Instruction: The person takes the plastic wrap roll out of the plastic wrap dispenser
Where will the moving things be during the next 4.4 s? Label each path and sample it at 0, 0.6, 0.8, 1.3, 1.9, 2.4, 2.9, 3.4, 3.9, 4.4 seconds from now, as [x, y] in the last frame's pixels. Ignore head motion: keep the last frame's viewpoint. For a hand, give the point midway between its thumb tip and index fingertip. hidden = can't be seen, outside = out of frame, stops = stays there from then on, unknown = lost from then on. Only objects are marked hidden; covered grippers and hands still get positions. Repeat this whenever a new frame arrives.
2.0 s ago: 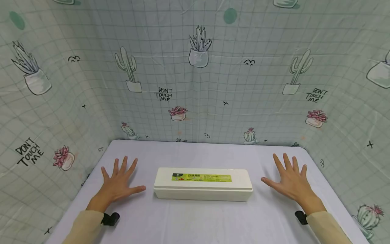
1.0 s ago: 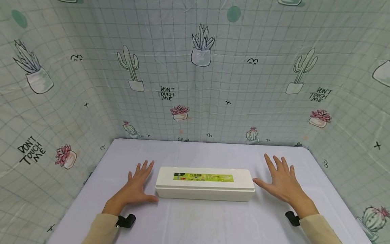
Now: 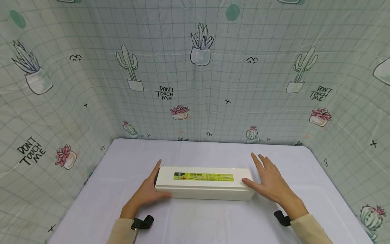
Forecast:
right hand: [248, 165] [233, 172] [230, 175] stops

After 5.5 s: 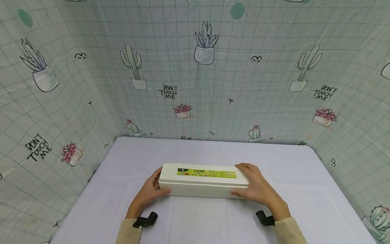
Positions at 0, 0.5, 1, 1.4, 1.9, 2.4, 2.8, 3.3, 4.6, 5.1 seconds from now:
white dispenser lid with yellow-green label: [208, 174] [208, 175] [208, 174] [209, 172] [209, 172] [210, 171] [212, 169] [220, 163] [237, 158] [243, 156]
right hand: [234, 177] [233, 177] [233, 178] [234, 174] [235, 174] [236, 174] [238, 173] [245, 170] [262, 167] [267, 166]

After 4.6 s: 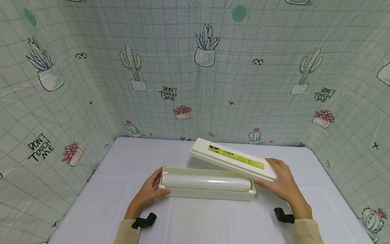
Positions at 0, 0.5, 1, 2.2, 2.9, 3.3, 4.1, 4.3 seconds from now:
white dispenser lid with yellow-green label: [236, 160] [242, 158] [252, 156] [269, 155] [280, 157] [284, 158] [300, 163] [302, 164]
right hand: [261, 170] [267, 169] [275, 169] [292, 169] [303, 172] [307, 172] [323, 179] [326, 180]

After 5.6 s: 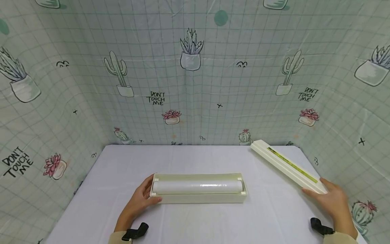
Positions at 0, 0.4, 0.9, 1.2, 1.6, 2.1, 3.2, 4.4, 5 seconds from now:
right hand: [313, 181] [313, 182] [311, 183] [308, 184] [308, 185] [308, 184] [302, 171] [279, 165] [273, 164]

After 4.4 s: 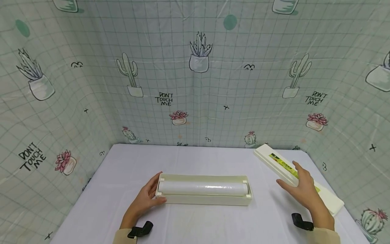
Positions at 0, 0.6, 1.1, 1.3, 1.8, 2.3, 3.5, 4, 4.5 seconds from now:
right hand: [285, 169] [280, 168] [272, 168] [267, 167] [257, 164] [240, 172] [230, 187] [230, 187] [229, 183]

